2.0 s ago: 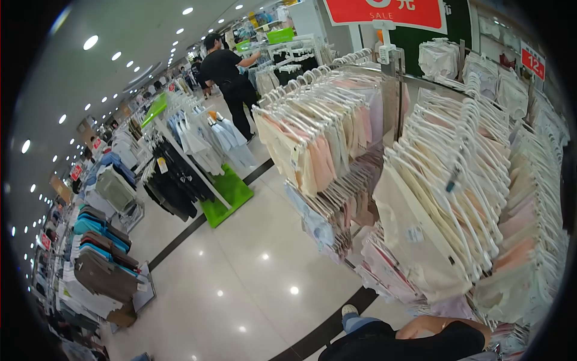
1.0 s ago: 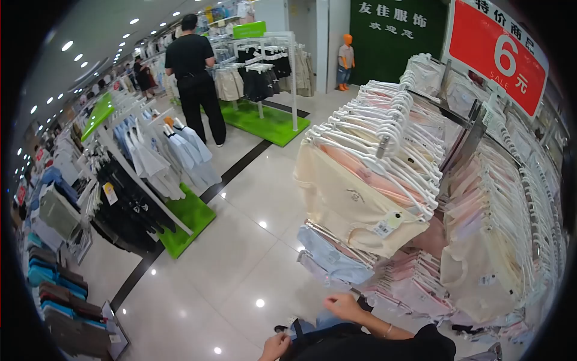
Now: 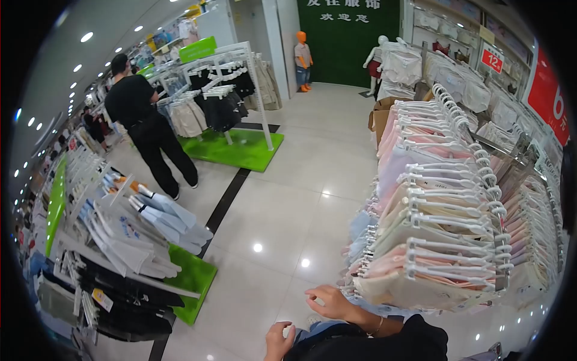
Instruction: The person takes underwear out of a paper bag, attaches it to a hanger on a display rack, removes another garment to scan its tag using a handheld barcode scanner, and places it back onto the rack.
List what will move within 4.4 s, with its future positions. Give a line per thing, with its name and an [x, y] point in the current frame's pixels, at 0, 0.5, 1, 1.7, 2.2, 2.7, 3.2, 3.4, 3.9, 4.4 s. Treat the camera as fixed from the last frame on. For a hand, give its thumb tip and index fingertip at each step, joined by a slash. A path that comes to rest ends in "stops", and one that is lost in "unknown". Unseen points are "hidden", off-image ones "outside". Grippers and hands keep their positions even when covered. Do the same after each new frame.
pink underwear with round sticker: hidden hidden hidden [394, 137] [394, 137] [394, 137] [389, 164] [387, 167] [407, 106] [316, 139]
left hand: [295, 328]/[292, 325] [257, 260]/[257, 255] [266, 209]/[269, 205] [308, 138]/[310, 137] [338, 111]/[341, 111] [351, 109]/[354, 109] [356, 115]/[359, 117] [364, 118]/[366, 120] [378, 126]/[383, 128] [370, 134]/[374, 137]
right hand: [311, 301]/[309, 294] [292, 243]/[296, 240] [316, 198]/[322, 194] [363, 118]/[366, 112] [378, 91]/[384, 91] [392, 122]/[399, 128] [389, 157]/[398, 163] [390, 161]/[397, 167] [399, 108]/[410, 110] [301, 121]/[304, 135]

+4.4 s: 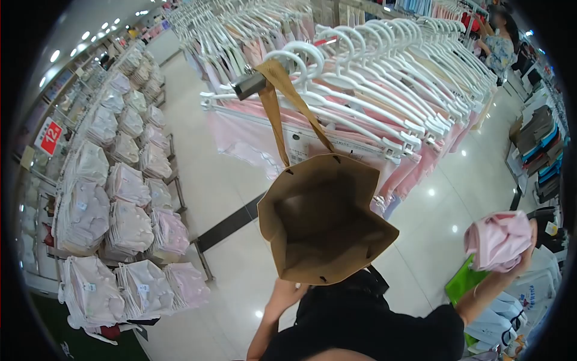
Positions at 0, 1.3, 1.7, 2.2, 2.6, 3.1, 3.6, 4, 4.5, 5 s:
pink underwear with round sticker: [498, 241] [477, 241] [486, 197] [468, 152] [448, 116] [442, 73] [410, 51] [384, 32] [359, 21] [345, 9]
left hand: [309, 280]/[306, 272] [474, 251]/[472, 246] [484, 204]/[481, 201] [474, 148]/[470, 151] [457, 114]/[454, 116] [448, 75]/[443, 72] [412, 52]/[408, 55] [379, 37]/[376, 39] [354, 23]/[351, 25] [343, 10]/[342, 13]
right hand: [527, 243]/[525, 223] [486, 232]/[487, 234] [492, 194]/[493, 198] [468, 152]/[468, 152] [449, 116]/[443, 113] [443, 74]/[439, 71] [413, 47]/[412, 45] [385, 26]/[385, 26] [365, 20]/[363, 21] [346, 6]/[348, 8]

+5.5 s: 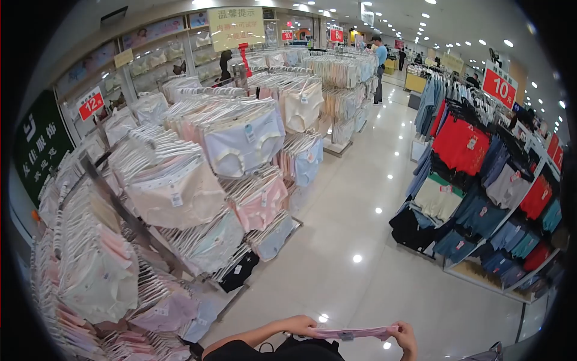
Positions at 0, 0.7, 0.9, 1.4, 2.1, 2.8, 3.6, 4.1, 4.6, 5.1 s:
pink underwear with round sticker: [355, 334] [382, 248] [388, 210] [356, 141] [323, 97] [321, 92] [329, 100] [327, 94] stops
left hand: [318, 336]/[310, 334] [341, 250]/[339, 255] [350, 211]/[351, 213] [326, 144]/[325, 145] [308, 91]/[306, 91] [297, 90]/[295, 93] [324, 100]/[322, 100] [323, 95]/[322, 96] stops
right hand: [388, 331]/[389, 330] [420, 233]/[419, 235] [420, 197]/[420, 200] [383, 135]/[384, 138] [340, 106]/[340, 104] [336, 89]/[336, 91] [326, 94]/[325, 95] [327, 88]/[323, 86] stops

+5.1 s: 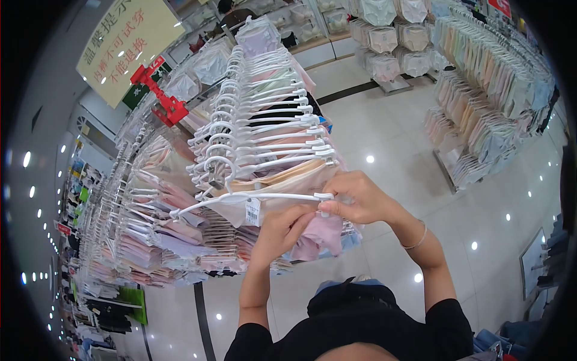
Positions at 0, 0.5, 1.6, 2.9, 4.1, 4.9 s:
pink underwear with round sticker: [319, 236] [319, 236] [327, 226] [327, 234] [298, 240] [229, 243]
white plastic clip hanger: [250, 196] [253, 195] [254, 199] [257, 195] [250, 190] [160, 166]
left hand: [309, 218]/[311, 213] [312, 219]/[312, 214] [306, 215]/[314, 204] [320, 211]/[322, 205] [251, 244]/[252, 241] [205, 231]/[206, 226]
right hand: [326, 208]/[329, 202] [330, 207]/[334, 200] [334, 208]/[341, 203] [333, 208]/[333, 200] [329, 189]/[329, 184] [171, 208]/[161, 184]

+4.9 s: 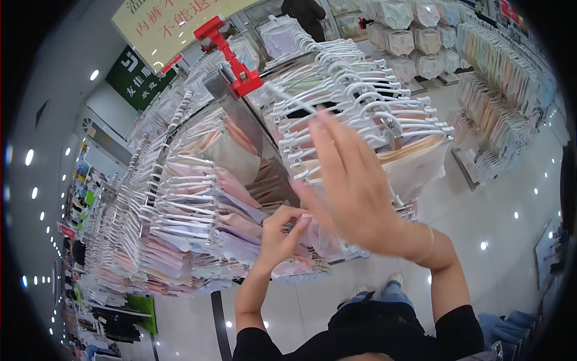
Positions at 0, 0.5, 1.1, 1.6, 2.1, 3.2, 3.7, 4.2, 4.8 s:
pink underwear with round sticker: [317, 236] [333, 226] [334, 224] [364, 224] [372, 213] [372, 213] [372, 213] [372, 213] [393, 208]
white plastic clip hanger: [311, 109] [362, 129] [365, 162] [384, 163] [379, 165] [379, 165] [379, 165] [379, 165] [377, 170]
left hand: [306, 221]/[306, 214] [275, 213]/[273, 207] [275, 211]/[271, 205] [282, 224]/[280, 219] [330, 307]/[330, 307] [329, 314]/[327, 312] [331, 320]/[333, 320] [409, 255]/[411, 251] [408, 186]/[389, 187]
right hand: [309, 178]/[320, 133] [268, 130]/[282, 104] [279, 204]/[298, 190] [305, 219]/[306, 204] [381, 307]/[386, 305] [400, 315]/[403, 317] [417, 326]/[417, 327] [468, 303]/[470, 304] [477, 281]/[476, 284]

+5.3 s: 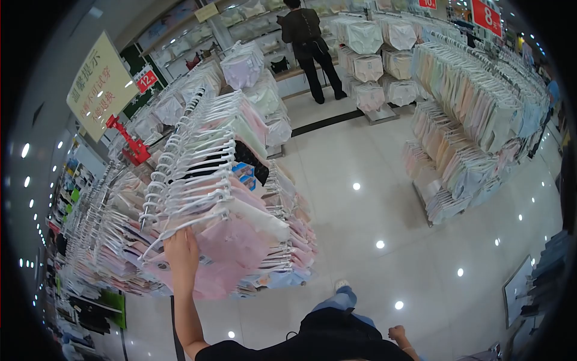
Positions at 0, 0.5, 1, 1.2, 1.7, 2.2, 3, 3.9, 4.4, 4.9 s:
white plastic clip hanger: [180, 226] [185, 241] hidden hidden hidden hidden hidden hidden hidden hidden
left hand: [194, 234]/[191, 232] [306, 259]/[312, 249] [332, 247]/[332, 248] [341, 240]/[341, 245] [354, 235]/[355, 243] [344, 243]/[349, 250] unknown
right hand: [390, 329]/[389, 333] [383, 276]/[383, 279] [401, 266]/[400, 269] [403, 243]/[403, 246] [392, 223]/[395, 228] [394, 220]/[394, 223] [375, 197]/[381, 205] [340, 176]/[346, 175] [338, 174]/[341, 177] [310, 164]/[312, 165]

